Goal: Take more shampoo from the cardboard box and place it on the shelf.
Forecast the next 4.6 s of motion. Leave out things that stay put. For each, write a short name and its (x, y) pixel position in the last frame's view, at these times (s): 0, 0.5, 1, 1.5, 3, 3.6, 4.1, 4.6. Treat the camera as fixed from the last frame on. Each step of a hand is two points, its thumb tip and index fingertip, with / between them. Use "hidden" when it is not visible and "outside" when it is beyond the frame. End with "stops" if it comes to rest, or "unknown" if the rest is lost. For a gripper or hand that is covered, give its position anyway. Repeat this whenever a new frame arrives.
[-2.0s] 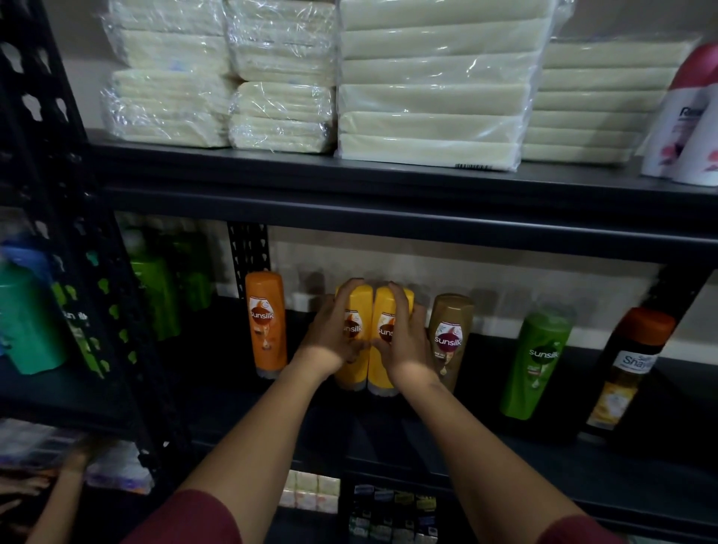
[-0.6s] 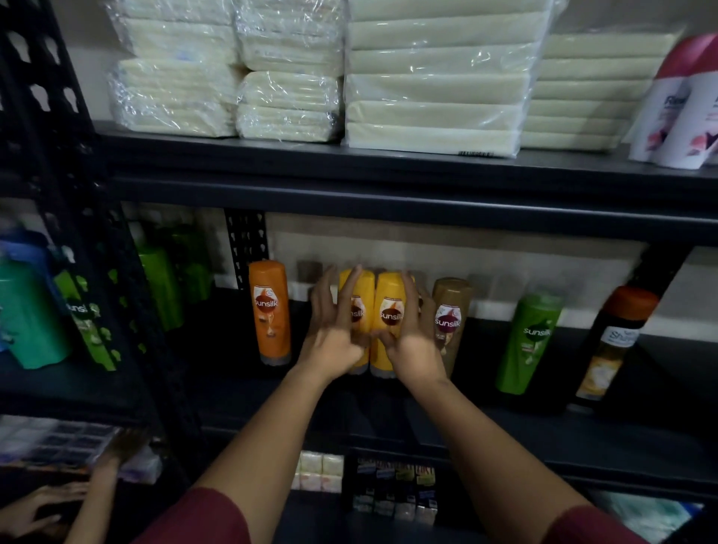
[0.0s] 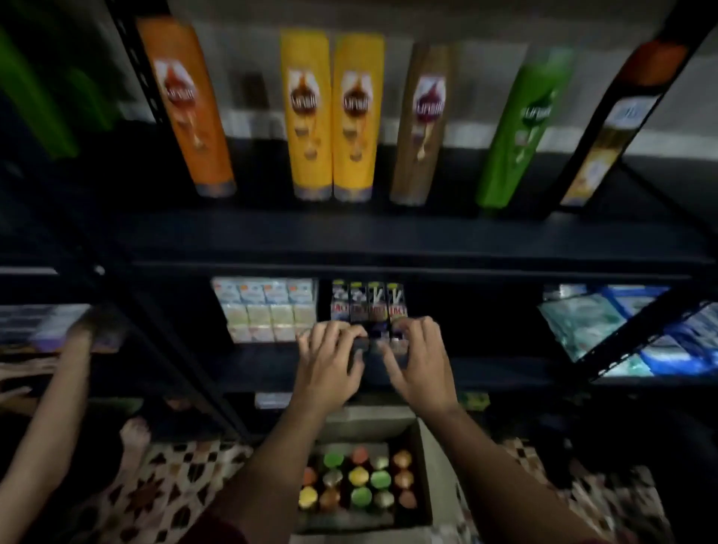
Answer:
green Sunsilk bottle: (333, 460) (340, 464) (343, 467) (343, 469) (349, 481) (348, 478) (349, 482) (349, 465)
black Shayla bottle with orange cap: (359, 457) (359, 457) (356, 456) (355, 457) (378, 459) (377, 461) (378, 457) (380, 454)
left hand: (361, 354)/(360, 335) (341, 466)/(349, 447) (343, 462)/(349, 447) (340, 465)/(348, 444) (359, 436)/(346, 419) (362, 438)/(346, 413) (362, 433)/(355, 410) (362, 440)/(354, 404)
right hand: (383, 340)/(398, 331) (365, 459)/(370, 445) (356, 462)/(358, 450) (356, 461)/(353, 441) (368, 432)/(384, 421) (365, 443)/(386, 425) (367, 432)/(388, 417) (367, 439)/(381, 408)

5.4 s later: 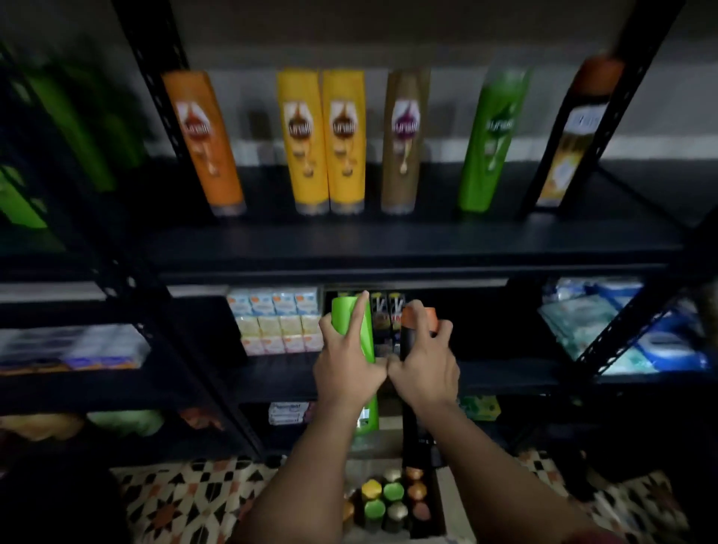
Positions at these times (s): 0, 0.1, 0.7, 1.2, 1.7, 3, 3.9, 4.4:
green Sunsilk bottle: (357, 368) (358, 337) (357, 170) (326, 152) (338, 139) (354, 142) (346, 148) (346, 145)
black Shayla bottle with orange cap: (417, 370) (426, 342) (452, 175) (410, 157) (404, 136) (419, 137) (422, 147) (421, 146)
left hand: (387, 358)/(367, 291) (391, 326)/(368, 249) (401, 160)/(373, 29) (368, 141)/(334, 0) (376, 140)/(335, 35) (381, 154)/(324, 69) (369, 159)/(311, 95) (367, 155)/(310, 88)
right hand: (390, 356)/(412, 303) (396, 324)/(421, 266) (415, 158)/(459, 66) (380, 141)/(425, 31) (381, 140)/(419, 62) (391, 144)/(458, 59) (401, 159)/(446, 107) (396, 154)/(450, 101)

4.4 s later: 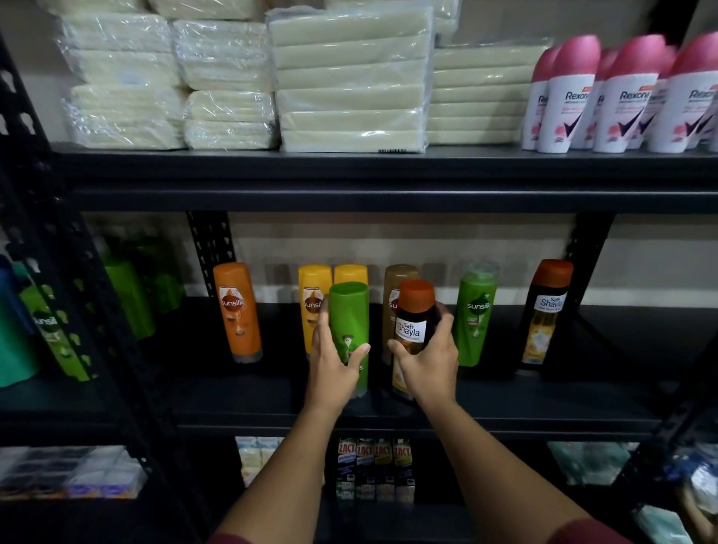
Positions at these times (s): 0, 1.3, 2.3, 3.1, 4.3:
green Sunsilk bottle: (350, 339) (349, 336) (339, 339) (385, 339) (498, 334)
black Shayla bottle with orange cap: (412, 338) (415, 335) (414, 335) (453, 335) (572, 341)
left hand: (367, 344)/(324, 298) (340, 362)/(361, 352) (364, 332)/(312, 313) (409, 368)/(363, 330) (524, 374)/(471, 317)
right hand: (391, 343)/(433, 305) (396, 346)/(435, 299) (397, 345)/(437, 298) (427, 357)/(478, 308) (536, 367)/(611, 320)

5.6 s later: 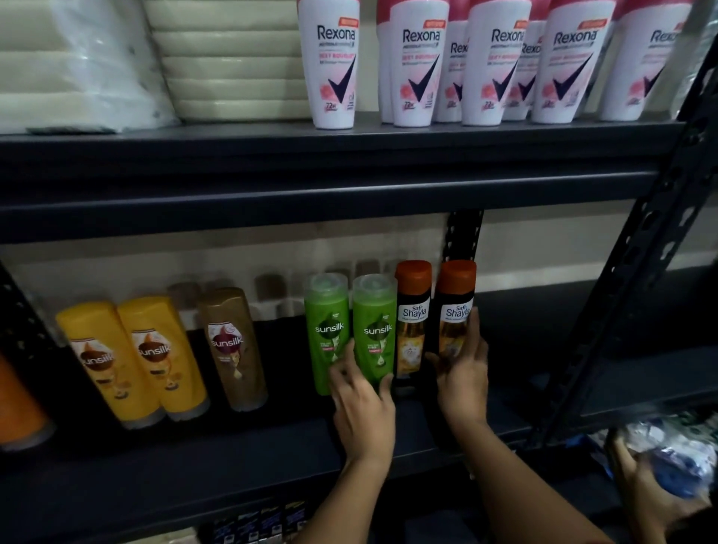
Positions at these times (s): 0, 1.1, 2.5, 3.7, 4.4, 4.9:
green Sunsilk bottle: (375, 331) (373, 330) (359, 330) (358, 331) (356, 332) hidden
left hand: (396, 378)/(354, 345) (361, 364)/(329, 335) (339, 346)/(295, 283) (332, 345)/(325, 276) (336, 354)/(314, 272) (416, 300)/(409, 251)
right hand: (432, 356)/(479, 309) (396, 340)/(433, 310) (348, 327)/(372, 280) (349, 345)/(351, 280) (354, 348)/(351, 279) (431, 302)/(448, 255)

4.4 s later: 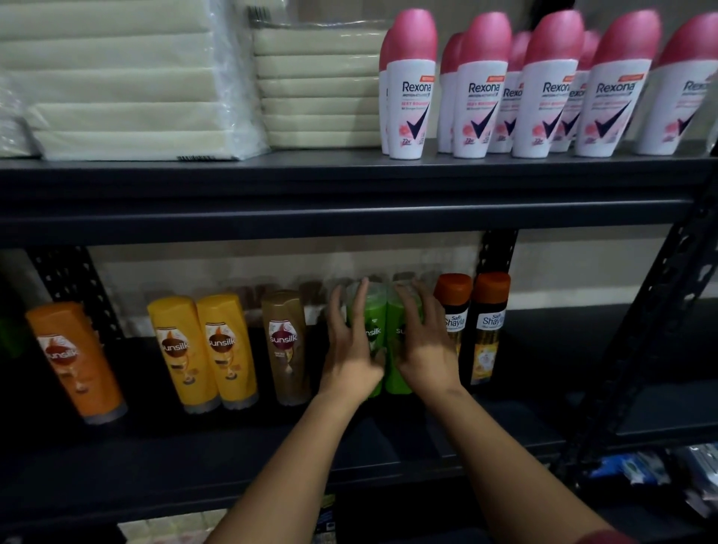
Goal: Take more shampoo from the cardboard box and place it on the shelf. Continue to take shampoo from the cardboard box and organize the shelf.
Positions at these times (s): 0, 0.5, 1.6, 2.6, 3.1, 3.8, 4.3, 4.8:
black Shayla bottle with orange cap: (486, 329) (489, 322) (497, 325) (495, 324) (497, 324) (498, 323) (491, 322) (462, 349)
black Shayla bottle with orange cap: (452, 325) (457, 324) (459, 328) (456, 324) (457, 325) (461, 325) (457, 323) (429, 346)
left hand: (380, 357)/(368, 279) (458, 310)/(452, 265) (479, 295)/(467, 270) (463, 336)/(453, 294) (460, 355)/(470, 290) (471, 309)/(476, 273) (453, 347)/(463, 287) (292, 460)/(295, 418)
right hand: (396, 351)/(397, 288) (471, 312)/(489, 270) (481, 283)/(481, 273) (481, 343)/(502, 287) (477, 348)/(504, 285) (482, 283)/(474, 271) (471, 323)/(488, 284) (304, 459)/(322, 417)

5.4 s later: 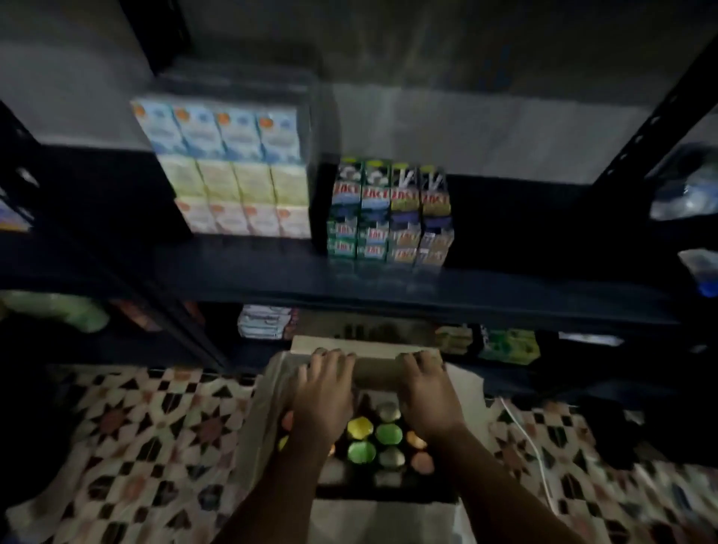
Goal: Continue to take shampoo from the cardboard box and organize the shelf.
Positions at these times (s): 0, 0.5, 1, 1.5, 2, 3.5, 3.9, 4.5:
gold Sunsilk bottle: (388, 413) (372, 413) (361, 413) (358, 409) (357, 408) (346, 412) (348, 406) (354, 415)
orange Sunsilk bottle: hidden hidden (379, 412) (370, 406) (375, 407) (396, 430) (391, 419) (415, 429)
left hand: (354, 398)/(355, 363) (394, 415)/(391, 404) (363, 402)/(361, 385) (353, 409)/(362, 384) (359, 405)/(367, 377) (367, 372)/(363, 335) (369, 366)/(360, 331) (384, 371)/(366, 315)
right hand: (403, 392)/(400, 360) (401, 416)/(406, 402) (376, 405)/(378, 387) (371, 408)/(370, 395) (375, 400)/(371, 372) (377, 365)/(390, 346) (378, 363)/(390, 344) (391, 374)/(410, 345)

